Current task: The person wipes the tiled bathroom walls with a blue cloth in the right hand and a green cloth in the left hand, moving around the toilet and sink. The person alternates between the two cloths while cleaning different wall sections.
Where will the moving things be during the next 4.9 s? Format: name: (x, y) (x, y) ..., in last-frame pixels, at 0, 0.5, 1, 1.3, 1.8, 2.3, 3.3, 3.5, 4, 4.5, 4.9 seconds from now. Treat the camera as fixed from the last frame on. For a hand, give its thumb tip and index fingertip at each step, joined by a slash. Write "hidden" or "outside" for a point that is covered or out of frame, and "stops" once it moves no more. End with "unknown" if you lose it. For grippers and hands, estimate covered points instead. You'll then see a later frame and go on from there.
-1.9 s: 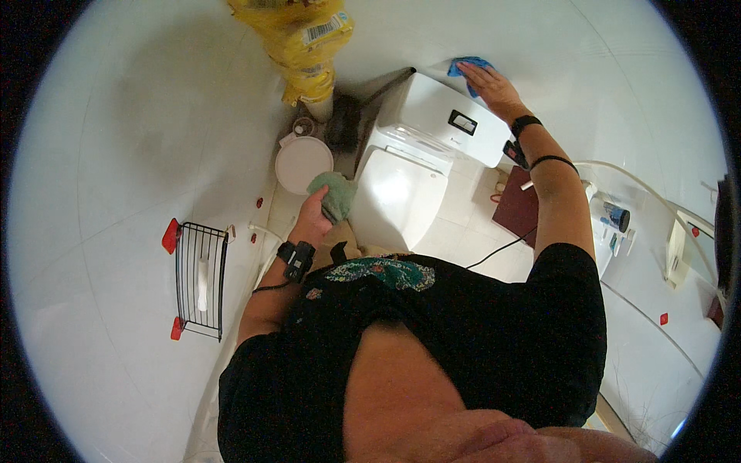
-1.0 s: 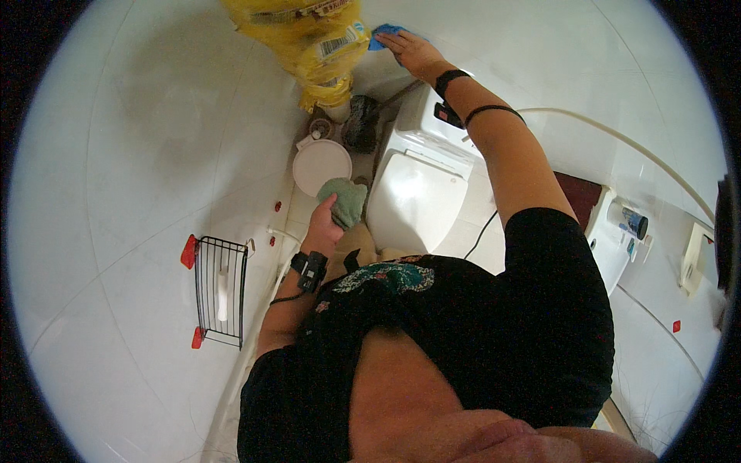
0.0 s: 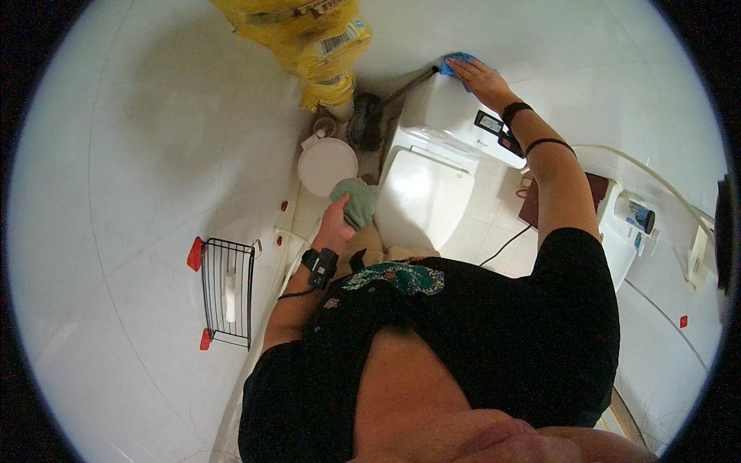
blue cloth: (457, 63) (383, 40) (465, 66) (496, 98) (502, 213) (509, 271) (576, 267) (586, 264) (610, 239) (620, 220) (626, 202)
green cloth: (355, 200) (341, 195) (349, 198) (358, 205) (375, 243) (389, 243) (515, 254) (520, 242) (570, 166) (627, 52) (634, 17)
left hand: (347, 193)/(356, 188) (329, 187)/(339, 184) (339, 188)/(348, 184) (351, 195)/(359, 191) (363, 235)/(371, 224) (378, 236)/(394, 225) (513, 249)/(519, 236) (520, 239)/(525, 222) (575, 164)/(577, 147) (646, 83)/(618, 38) unknown
right hand: (469, 80)/(449, 64) (395, 62)/(387, 50) (469, 87)/(459, 68) (495, 106)/(496, 106) (543, 206)/(512, 190) (537, 271)/(525, 255) (592, 271)/(584, 256) (601, 267)/(592, 251) (627, 244)/(618, 225) (635, 227)/(628, 209) (638, 209)/(631, 192)

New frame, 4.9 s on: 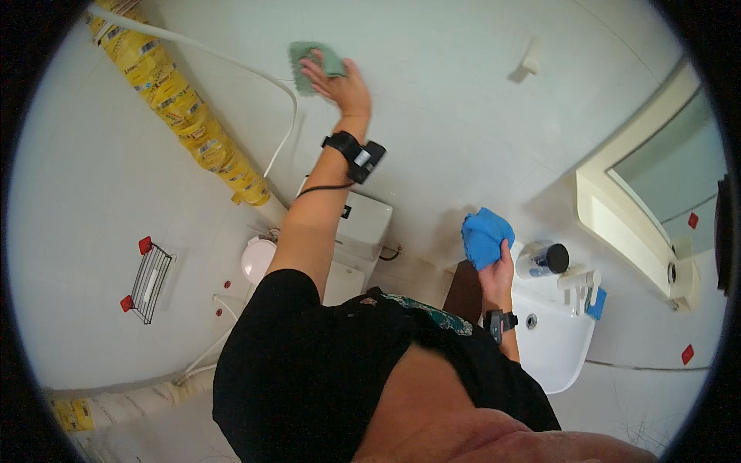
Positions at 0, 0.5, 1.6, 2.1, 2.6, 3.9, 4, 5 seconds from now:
blue cloth: (486, 237) hidden (469, 218) (470, 216) (465, 215) (465, 230) (465, 232) (470, 241)
green cloth: (315, 65) (325, 29) (379, 24) outside (446, 84) (506, 45) (509, 50) (581, 68)
left hand: (351, 60)/(313, 50) (363, 46)/(343, 19) (409, 56)/(404, 21) outside (436, 107)/(465, 90) (498, 43)/(533, 14) (495, 49)/(528, 19) (587, 101)/(610, 65)

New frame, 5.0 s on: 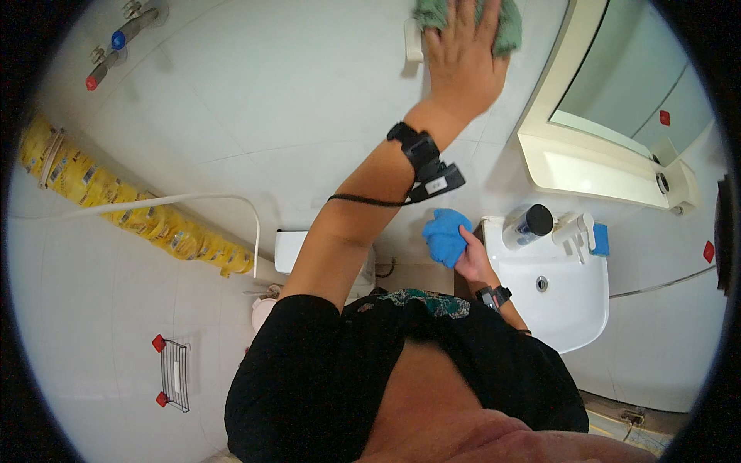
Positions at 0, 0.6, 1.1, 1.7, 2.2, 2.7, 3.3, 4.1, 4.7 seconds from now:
green cloth: (469, 20) (490, 82) (525, 88) (477, 138) (455, 131) (458, 121) (483, 116) (352, 83) (397, 102)
left hand: (493, 51)/outside (488, 111)/(522, 88) (501, 95)/(530, 62) (466, 158)/(496, 138) (451, 159)/(473, 131) (455, 154)/(477, 125) (474, 144)/(502, 119) (381, 100)/(366, 66) (413, 128)/(422, 99)
right hand: (462, 225)/(446, 221) (467, 227)/(451, 224) (467, 230)/(453, 227) (466, 231)/(451, 229) (463, 231)/(449, 229) (460, 232)/(446, 231) (457, 229)/(442, 228) (454, 231)/(440, 230) (450, 231)/(435, 232)

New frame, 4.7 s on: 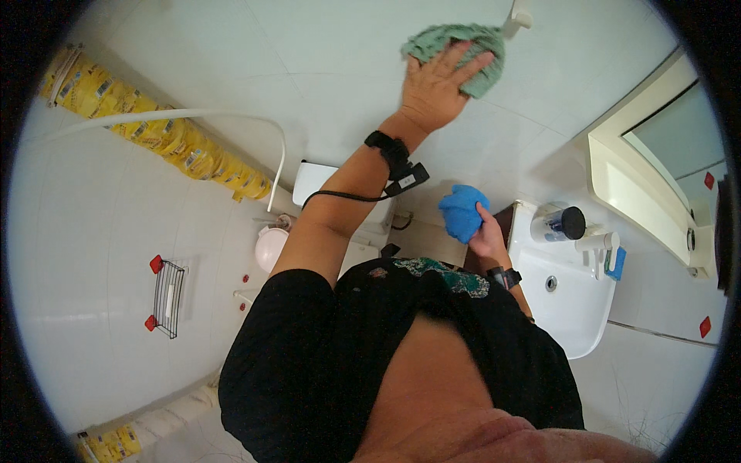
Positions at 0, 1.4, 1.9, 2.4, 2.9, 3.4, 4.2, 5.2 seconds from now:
green cloth: (459, 56) (291, 51) (290, 39) (280, 39) (290, 47) (414, 63) (532, 119) (501, 110)
left hand: (469, 86)/(487, 59) (330, 58)/(296, 39) (332, 51)/(298, 27) (322, 47)/(289, 27) (335, 59)/(299, 41) (448, 89)/(429, 56) (515, 141)/(549, 128) (489, 133)/(520, 118)

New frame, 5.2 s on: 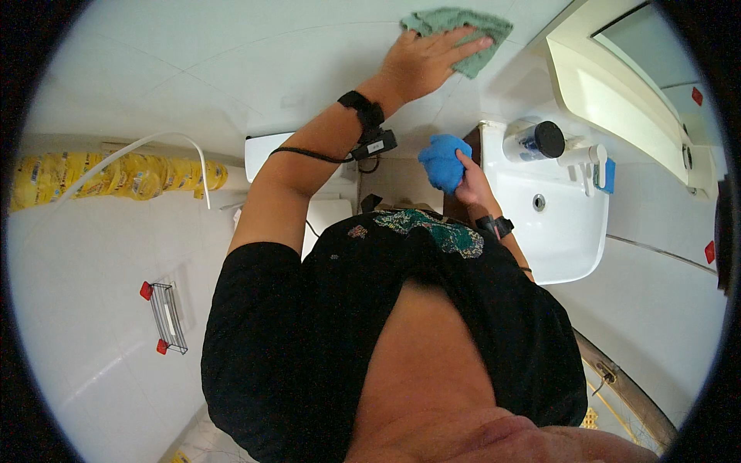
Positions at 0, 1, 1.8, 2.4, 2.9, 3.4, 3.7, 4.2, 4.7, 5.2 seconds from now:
green cloth: (461, 36) (437, 26) (413, 28) (394, 52) (390, 69) (366, 34) (315, 32) (229, 73) (372, 57) (253, 74)
left hand: (450, 64)/(487, 43) (428, 55)/(462, 34) (424, 60)/(439, 33) (416, 76)/(414, 44) (410, 89)/(411, 61) (401, 53)/(390, 25) (356, 43)/(329, 19) (262, 55)/(220, 67) (407, 69)/(378, 44) (274, 56)/(238, 65)

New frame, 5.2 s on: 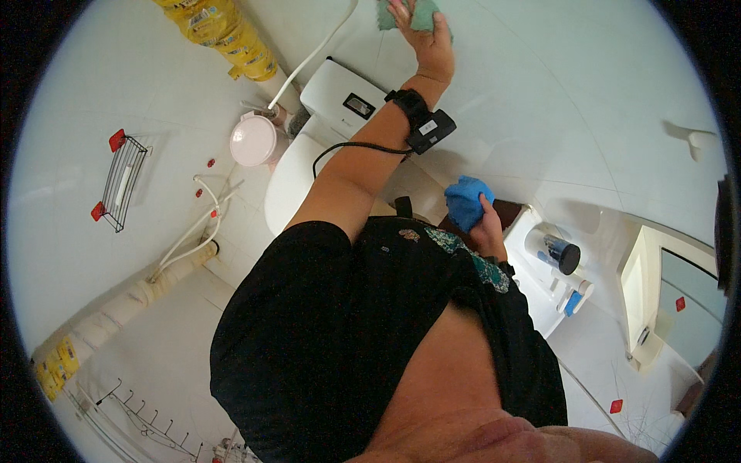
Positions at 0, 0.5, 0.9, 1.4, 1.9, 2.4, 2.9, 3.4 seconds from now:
blue cloth: (468, 201) (467, 206) (467, 206) (466, 211) (467, 212) (467, 209) (469, 215) (465, 221)
green cloth: (409, 14) (387, 49) (388, 11) (407, 70) (412, 50) (401, 57) (475, 129) (471, 116)
left hand: (440, 19)/outside (397, 36)/(379, 40) (403, 3)/outside (409, 59)/(414, 68) (439, 50)/(407, 43) (410, 54)/(416, 51) (485, 114)/(498, 125) (476, 104)/(484, 98)
right hand: (482, 193)/(468, 190) (482, 198)/(468, 195) (481, 197)/(467, 194) (480, 201)/(467, 199) (482, 204)/(468, 202) (483, 201)/(470, 198) (480, 206)/(467, 202) (480, 214)/(467, 210)

